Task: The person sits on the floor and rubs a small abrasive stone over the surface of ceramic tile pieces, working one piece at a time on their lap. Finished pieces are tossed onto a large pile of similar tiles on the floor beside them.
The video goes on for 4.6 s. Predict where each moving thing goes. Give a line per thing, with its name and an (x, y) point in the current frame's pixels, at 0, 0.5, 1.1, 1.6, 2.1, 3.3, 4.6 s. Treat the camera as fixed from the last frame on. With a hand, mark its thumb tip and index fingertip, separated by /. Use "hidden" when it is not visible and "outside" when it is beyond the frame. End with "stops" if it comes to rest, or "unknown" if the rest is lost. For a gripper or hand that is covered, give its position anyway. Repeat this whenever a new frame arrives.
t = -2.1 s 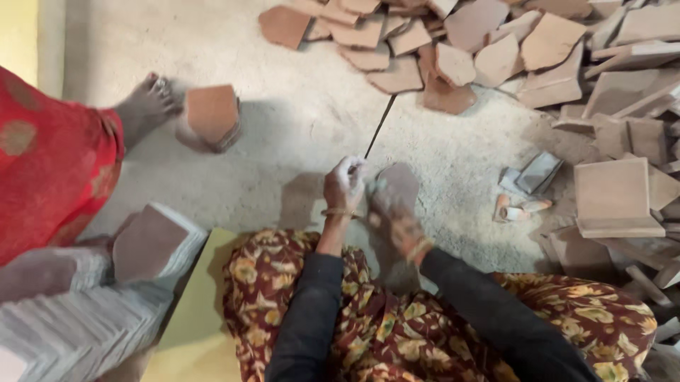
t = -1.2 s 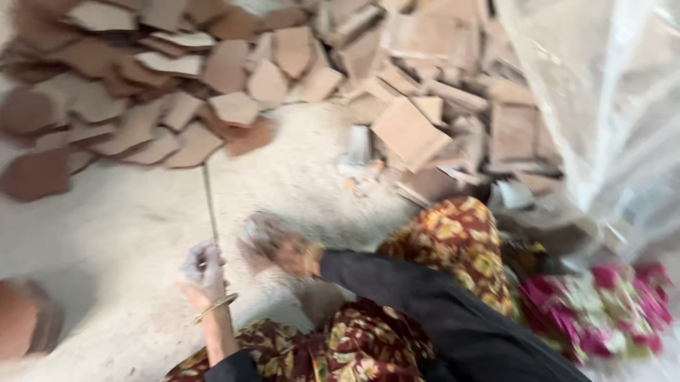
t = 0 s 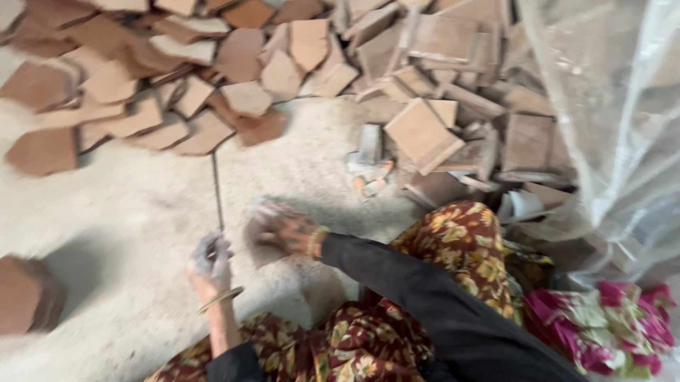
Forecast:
shield-shaped brown-grey tile: (269, 233) (269, 233) (272, 229) (272, 248) (289, 237) stops
small blue-grey abrasive pad: (261, 209) (279, 233) (295, 288) (290, 265) (286, 243) (271, 226) (275, 222)
left hand: (220, 241)/(220, 234) (234, 233)/(231, 228) (261, 232)/(284, 204) (256, 257)/(237, 249) (284, 270)/(268, 263) (275, 262)/(263, 256) (279, 259)/(267, 257)
right hand: (269, 244)/(257, 230) (307, 246)/(275, 230) (302, 301)/(288, 282) (303, 292)/(302, 289) (297, 266)/(285, 247) (300, 242)/(273, 227) (294, 248)/(275, 235)

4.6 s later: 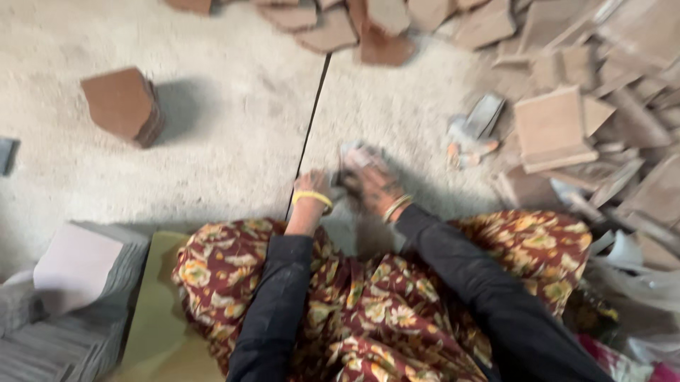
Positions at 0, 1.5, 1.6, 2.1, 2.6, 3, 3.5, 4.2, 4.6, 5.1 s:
shield-shaped brown-grey tile: (362, 170) (362, 170) (362, 170) (362, 170) (362, 170) (362, 170) (362, 170) (345, 175) (340, 181) (348, 181)
small blue-grey abrasive pad: (351, 152) (340, 146) (342, 161) (344, 165) (342, 145) (344, 146) (350, 173) (351, 174) (341, 169) (331, 171)
left hand: (333, 187)/(323, 181) (326, 159)/(320, 156) (321, 163)/(319, 158) (322, 153)/(320, 146) (323, 155)/(323, 143) (321, 157)/(312, 142) (329, 151)/(328, 135) (311, 142)/(335, 149) (318, 153)/(349, 147) (313, 163)/(344, 151)
right hand: (356, 184)/(345, 163) (336, 183)/(340, 159) (337, 192)/(340, 160) (360, 189)/(338, 162) (337, 178)/(341, 151) (341, 185)/(332, 171) (352, 196)/(350, 168) (345, 200)/(351, 175) (334, 202)/(339, 170) (330, 214)/(330, 179)

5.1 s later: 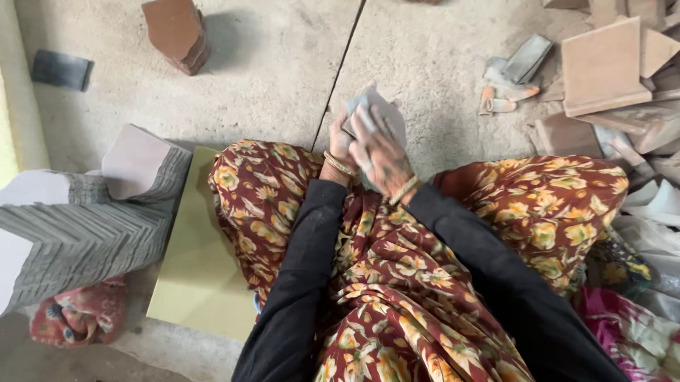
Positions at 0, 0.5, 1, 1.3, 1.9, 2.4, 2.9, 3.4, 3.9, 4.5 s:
shield-shaped brown-grey tile: (375, 121) (373, 116) (381, 121) (383, 121) (374, 117) (374, 118) (363, 114) (375, 120) (354, 113) (348, 114)
small blue-grey abrasive pad: (359, 107) (349, 116) (360, 94) (355, 95) (348, 104) (343, 108) (334, 120) (344, 89) (348, 110) (372, 86)
left hand: (343, 104)/(375, 94) (343, 93)/(371, 92) (344, 95)/(369, 80) (337, 93)/(364, 81) (338, 99)/(360, 79) (329, 96)/(364, 75) (321, 100)/(357, 79) (328, 100)/(352, 83) (311, 102)/(347, 75) (309, 100)/(349, 73)
right hand: (354, 150)/(357, 115) (348, 155)/(349, 122) (351, 141)/(351, 111) (350, 148)/(347, 116) (348, 150)/(348, 114) (347, 158)/(344, 122) (340, 158)/(338, 118) (342, 147)/(342, 110) (348, 145)/(352, 111) (358, 142)/(359, 106)

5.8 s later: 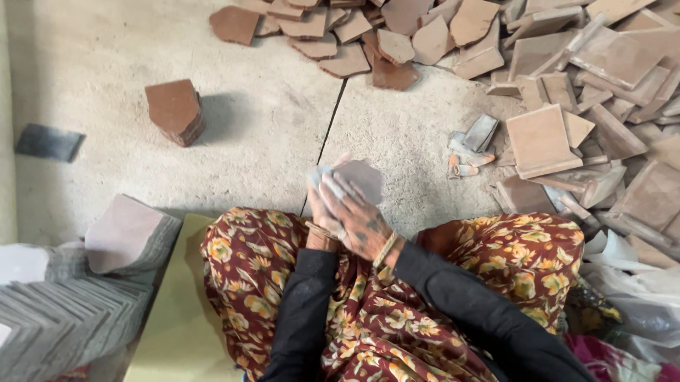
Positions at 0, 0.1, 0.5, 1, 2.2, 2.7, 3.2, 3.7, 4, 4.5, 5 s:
shield-shaped brown-grey tile: (352, 184) (336, 182) (337, 184) (353, 188) (326, 177) (335, 184) (340, 171) (356, 172) (347, 179) (325, 187) (325, 181)
small blue-grey abrasive pad: (321, 175) (320, 194) (324, 191) (323, 175) (328, 174) (342, 157) (331, 179) (333, 161) (312, 168) (333, 148) (342, 172)
left hand: (303, 172)/(347, 154) (298, 169)/(331, 151) (303, 172)/(334, 159) (306, 167)/(345, 159) (291, 181)/(323, 148) (300, 175)/(327, 154) (289, 179)/(321, 153) (302, 172)/(342, 155) (305, 180)/(333, 166) (294, 170)/(324, 147) (293, 179)/(319, 163)
right hand: (327, 229)/(325, 191) (324, 230)/(324, 192) (329, 228)/(327, 190) (330, 226)/(328, 189) (337, 200)/(337, 166) (341, 198)/(342, 167) (337, 214)/(337, 181) (336, 207)/(335, 170) (317, 214)/(318, 175) (320, 207)/(328, 166) (337, 214)/(343, 178)

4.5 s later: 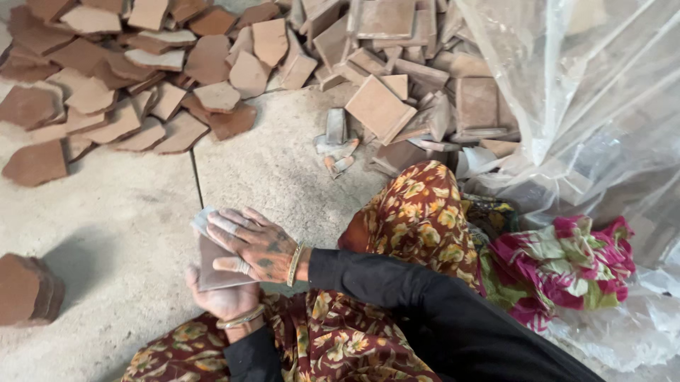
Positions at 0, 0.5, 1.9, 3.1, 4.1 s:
shield-shaped brown-grey tile: (226, 258) (227, 250) (270, 240) (247, 257) (278, 233)
small blue-grey abrasive pad: (206, 221) (227, 238) (278, 227) (243, 237) (257, 243)
left hand: (181, 266)/(202, 223) (192, 270)/(211, 236) (279, 246)/(262, 233) (259, 253)/(261, 249) (287, 235)/(284, 227)
right hand: (228, 282)/(214, 239) (247, 278)/(232, 242) (294, 233)/(287, 222) (276, 247)/(257, 243) (306, 244)/(271, 242)

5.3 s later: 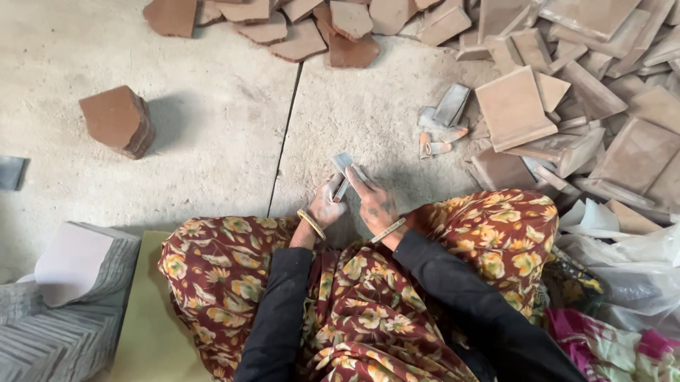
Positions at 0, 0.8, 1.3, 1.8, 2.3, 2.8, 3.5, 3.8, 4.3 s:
shield-shaped brown-grey tile: (341, 188) (338, 182) (342, 179) (339, 182) (351, 183) (342, 197) (319, 193) (306, 196) (318, 199)
small blue-grey abrasive pad: (343, 162) (336, 159) (343, 154) (339, 160) (377, 165) (335, 180) (318, 175) (303, 175) (307, 178)
left hand: (346, 205)/(345, 170) (347, 202)/(343, 170) (352, 197)/(349, 161) (352, 201)/(353, 170) (346, 204)/(333, 177) (354, 210)/(355, 195) (330, 198)/(336, 187) (327, 198)/(334, 186) (336, 198)/(335, 184)
right hand: (372, 190)/(352, 160) (367, 187)/(349, 162) (367, 186)/(345, 159) (368, 185)/(347, 163) (398, 184)/(382, 159) (355, 208)/(345, 187) (335, 206)/(324, 186) (325, 212)/(312, 187) (325, 210)/(315, 182)

